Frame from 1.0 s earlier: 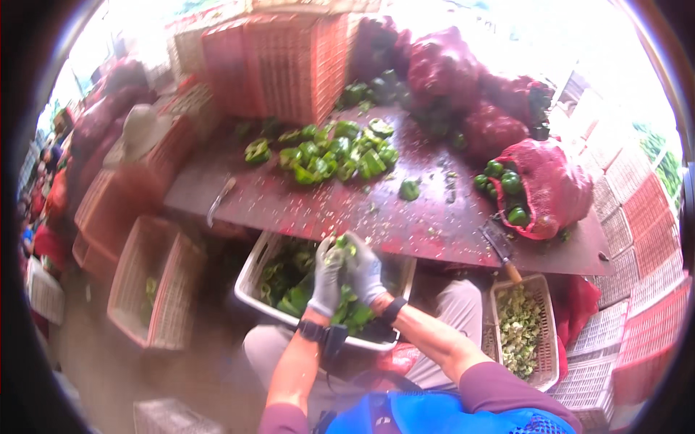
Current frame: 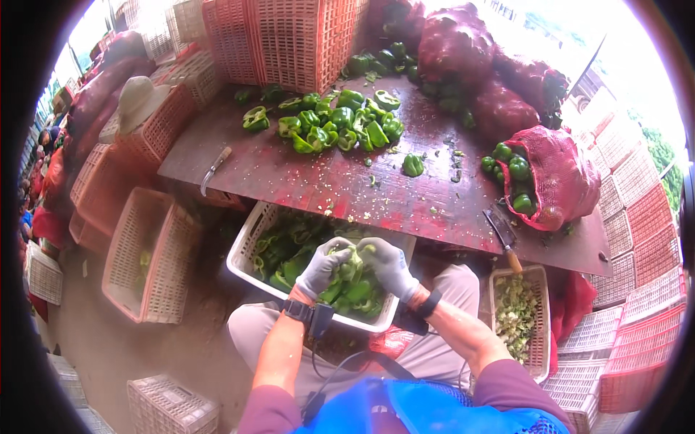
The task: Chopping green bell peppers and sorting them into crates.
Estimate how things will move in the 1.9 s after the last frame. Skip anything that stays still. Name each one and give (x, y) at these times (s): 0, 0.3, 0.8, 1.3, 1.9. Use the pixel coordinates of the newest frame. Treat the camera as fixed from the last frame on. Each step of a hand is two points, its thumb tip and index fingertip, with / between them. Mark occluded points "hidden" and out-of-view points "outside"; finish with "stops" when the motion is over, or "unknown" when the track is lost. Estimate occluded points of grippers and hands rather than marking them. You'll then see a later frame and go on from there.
dark green bell pepper chunk: (413, 165) (413, 165) (415, 158) (381, 117) (381, 117)
light green bell pepper half: (376, 135) (376, 135) (376, 135) (377, 131) (329, 194)
left hand: (354, 253)/(357, 251) (350, 275)/(345, 257) (348, 288)/(348, 275) (345, 275)/(340, 261) (299, 231)/(327, 227)
right hand: (368, 253)/(363, 245) (486, 258)/(489, 248) (412, 175)/(413, 152) (384, 145)/(385, 125) (354, 223)/(343, 217)

